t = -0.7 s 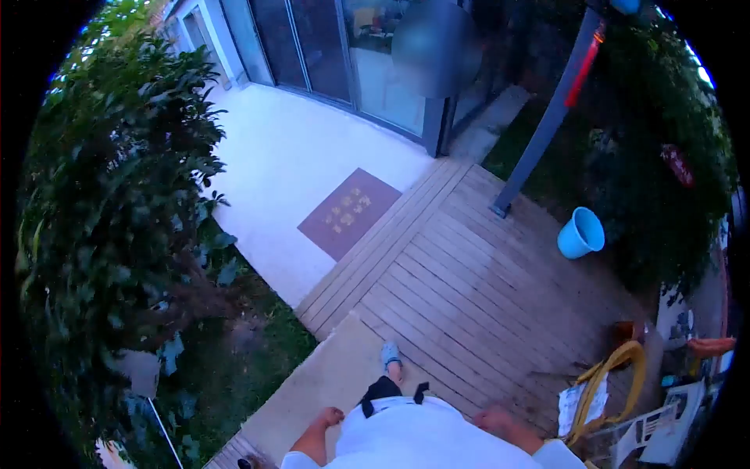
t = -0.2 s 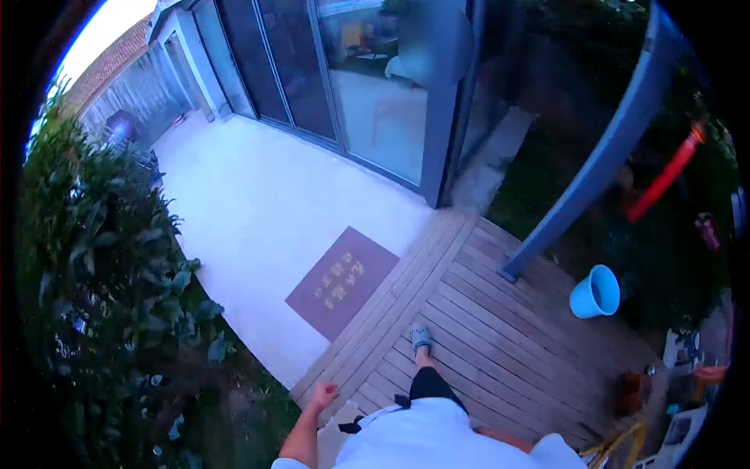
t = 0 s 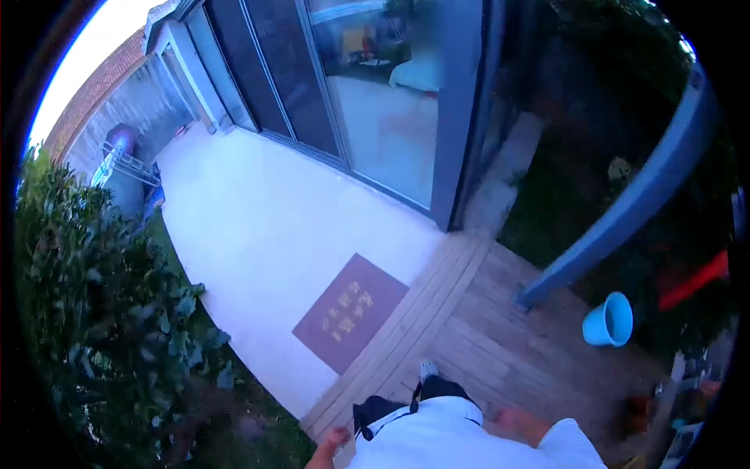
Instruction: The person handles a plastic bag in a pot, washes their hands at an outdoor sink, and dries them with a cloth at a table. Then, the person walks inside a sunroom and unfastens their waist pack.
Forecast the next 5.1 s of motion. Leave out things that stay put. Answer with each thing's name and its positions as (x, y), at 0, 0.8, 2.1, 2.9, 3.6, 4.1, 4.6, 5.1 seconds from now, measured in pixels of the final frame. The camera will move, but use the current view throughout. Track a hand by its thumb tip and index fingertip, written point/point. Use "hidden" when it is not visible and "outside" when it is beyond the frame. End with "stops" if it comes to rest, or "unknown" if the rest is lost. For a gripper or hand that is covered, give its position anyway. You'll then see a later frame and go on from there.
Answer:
dark-framed sliding screen door: (293, 76) (293, 76) (293, 76) (316, 58) (331, 63) (335, 74) (363, 63) (363, 63)
left hand: (348, 432)/(347, 429) (295, 231)/(295, 232) (252, 143)/(252, 145) (247, 144)/(248, 145) (268, 118)/(268, 118) (290, 99)/(291, 101) (315, 82)/(317, 84) (325, 62)/(326, 65)
right hand: (493, 420)/(488, 420) (389, 245)/(390, 246) (284, 112)/(285, 113) (279, 96)/(281, 96) (300, 98)/(302, 98) (309, 99)/(311, 100) (284, 107)/(284, 110) (300, 93)/(300, 96)

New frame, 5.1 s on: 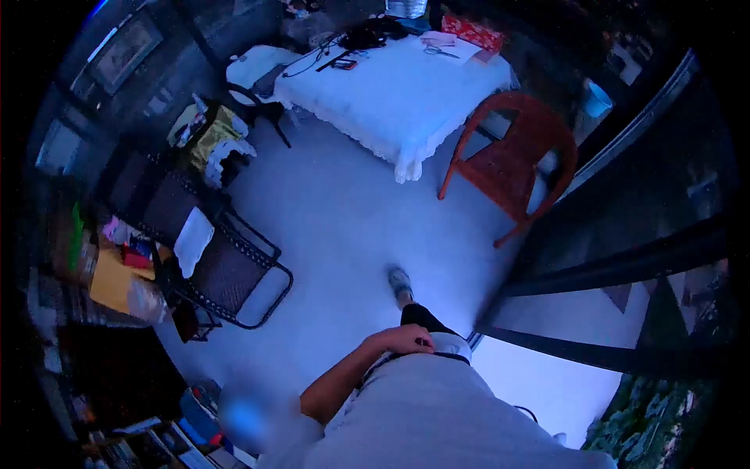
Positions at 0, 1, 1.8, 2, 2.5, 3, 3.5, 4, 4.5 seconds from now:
left hand: (430, 353)/(434, 348) (354, 179)/(355, 181) (264, 105)/(266, 110) (287, 106)/(287, 108) (330, 105)/(341, 107) (337, 108)/(346, 111) (345, 108)/(357, 114) (363, 110)/(375, 115) (396, 136)/(397, 141)
right hand: (499, 395)/(498, 395) (445, 293)/(444, 296) (357, 107)/(360, 112) (348, 121)/(353, 124) (342, 125)/(351, 123) (342, 116)/(348, 115) (357, 119)/(360, 118) (388, 140)/(391, 150) (398, 146)/(399, 144)

